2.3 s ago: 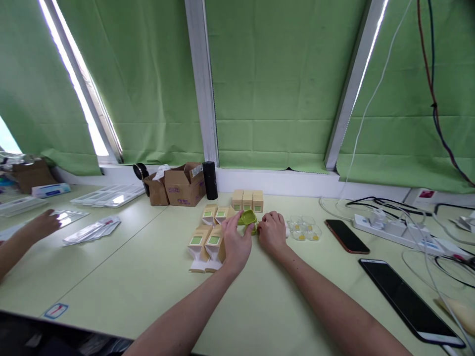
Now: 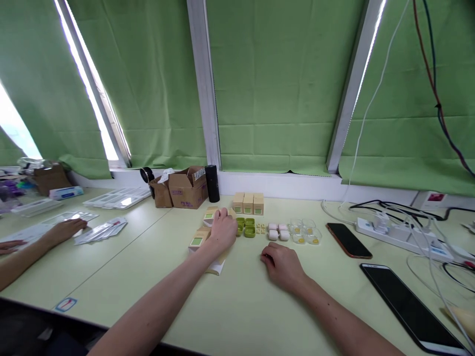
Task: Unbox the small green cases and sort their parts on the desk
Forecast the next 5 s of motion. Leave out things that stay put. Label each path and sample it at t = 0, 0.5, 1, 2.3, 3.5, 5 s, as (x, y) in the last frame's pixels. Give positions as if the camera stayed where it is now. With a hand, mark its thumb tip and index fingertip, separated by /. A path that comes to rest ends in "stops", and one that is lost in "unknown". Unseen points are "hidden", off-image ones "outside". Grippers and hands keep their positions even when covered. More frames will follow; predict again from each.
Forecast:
small tan carton with green label: (258, 206) (258, 206) (258, 206) (261, 208) (263, 250) (263, 251)
left hand: (236, 229)/(237, 235) (236, 231)/(237, 235) (235, 219)/(236, 220) (255, 209)/(260, 202) (260, 258)/(260, 236) (259, 259)/(258, 232)
right hand: (267, 257)/(264, 261) (267, 257)/(264, 261) (267, 257)/(263, 261) (267, 257)/(264, 260) (277, 251)/(279, 259) (283, 246)/(276, 244)

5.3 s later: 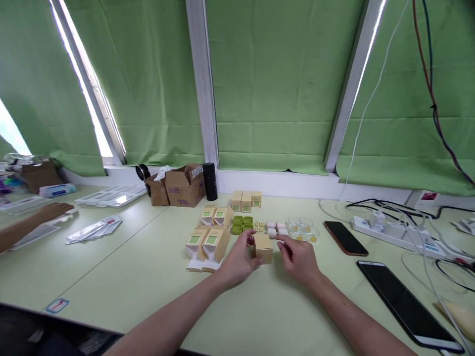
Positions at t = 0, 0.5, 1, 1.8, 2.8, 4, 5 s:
green case lid: hidden hidden hidden hidden hidden (264, 245) (272, 239)
left hand: (262, 260)/(257, 235) (265, 256)/(256, 238) (259, 249)/(260, 243) (262, 256)/(261, 240) (264, 256)/(264, 233) (258, 256)/(259, 232) (255, 251)/(262, 230)
right hand: (282, 244)/(275, 241) (281, 243)/(276, 235) (272, 253)/(271, 239) (279, 245)/(275, 238) (288, 244)/(274, 233) (274, 251)/(268, 242) (278, 235)/(280, 240)

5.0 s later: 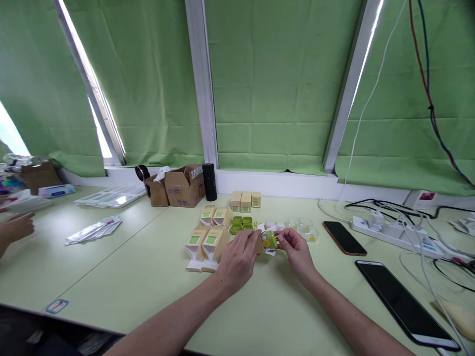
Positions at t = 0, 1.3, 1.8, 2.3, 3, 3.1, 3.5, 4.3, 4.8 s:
small tan carton with green label: (258, 241) (249, 222) (258, 230) (267, 232) (277, 224) (276, 225) (273, 227) stops
green case lid: (271, 239) (279, 246) stops
clear plastic case base: (266, 241) (279, 255) stops
left hand: (254, 251)/(261, 230) (242, 226)/(242, 222) (247, 231)/(249, 226) (257, 228)/(263, 228) (272, 240)/(269, 220) (272, 242)/(268, 221) (270, 244)/(267, 222) (269, 247)/(264, 224) (270, 248)/(264, 224)
right hand: (278, 235)/(279, 240) (276, 239)/(280, 244) (274, 241)/(272, 236) (274, 239)/(272, 228) (283, 233)/(286, 222) stops

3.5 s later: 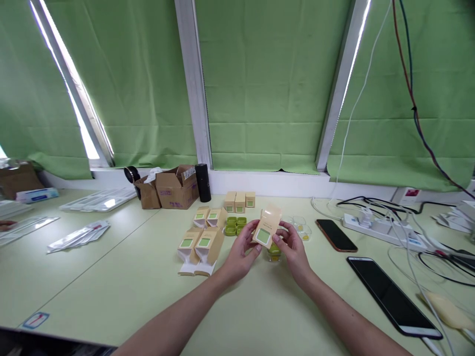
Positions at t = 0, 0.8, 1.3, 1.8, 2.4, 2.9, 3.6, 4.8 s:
left hand: (263, 245)/(261, 223) (263, 248)/(258, 225) (263, 249)/(258, 225) (265, 247)/(260, 223) (263, 254)/(260, 224) (261, 245)/(259, 226) (266, 246)/(257, 226) (265, 240)/(263, 236)
right hand: (274, 234)/(277, 224) (269, 240)/(276, 224) (269, 240)/(276, 224) (271, 237)/(270, 228) (277, 232)/(270, 231) (275, 232)/(271, 230) (270, 235)/(266, 233) (273, 233)/(270, 240)

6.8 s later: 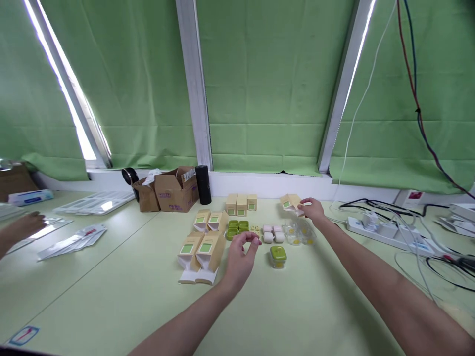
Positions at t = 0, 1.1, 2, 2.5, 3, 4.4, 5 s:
green case lid: (278, 253) (278, 251) (276, 243) (283, 243) (274, 243) (271, 249) (266, 243)
clear plastic case base: (278, 263) (278, 261) (277, 250) (278, 245) (280, 249) (275, 255) (276, 253)
left hand: (259, 238)/(258, 242) (274, 263)/(272, 242) (271, 244)/(269, 243) (269, 241)/(271, 243) (267, 239)/(267, 240) (265, 246)/(265, 250) (259, 238)/(259, 240)
right hand: (296, 204)/(301, 204) (289, 241)/(283, 236) (282, 243)/(277, 241) (291, 239)/(282, 237) (284, 245)/(286, 233) (274, 260)/(277, 238) (278, 259)/(279, 236)

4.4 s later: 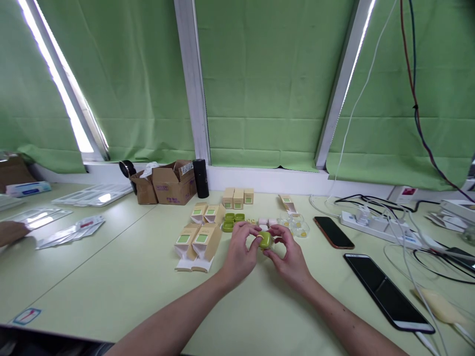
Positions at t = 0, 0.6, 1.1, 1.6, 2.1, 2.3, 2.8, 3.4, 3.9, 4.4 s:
green case lid: (264, 239) (260, 234) (251, 228) (251, 228) (251, 228) (252, 229) (253, 235) (262, 241) (269, 238) (268, 239)
clear plastic case base: (267, 245) (269, 244) (280, 239) (307, 235) (305, 239) (305, 239) (307, 239) stops
small white insert: hidden hidden (256, 231) (257, 232) (257, 233) (258, 233) (259, 237) (268, 241) (277, 240) (274, 238)
left hand: (258, 237)/(258, 240) (253, 229)/(253, 231) (246, 223)/(243, 227) (247, 224)/(244, 229) (248, 224)/(245, 229) (249, 224)/(245, 230) (252, 229)/(247, 235) (260, 236)/(255, 242) (257, 227)/(255, 248) (259, 230)/(255, 233)
right hand: (267, 250)/(271, 229) (271, 249)/(272, 228) (282, 244)/(276, 245) (322, 241)/(314, 244) (323, 247)/(314, 247) (322, 245)/(314, 245) (282, 240)/(274, 233) (275, 247)/(266, 238) (276, 240)/(271, 233) (273, 239)/(272, 233)

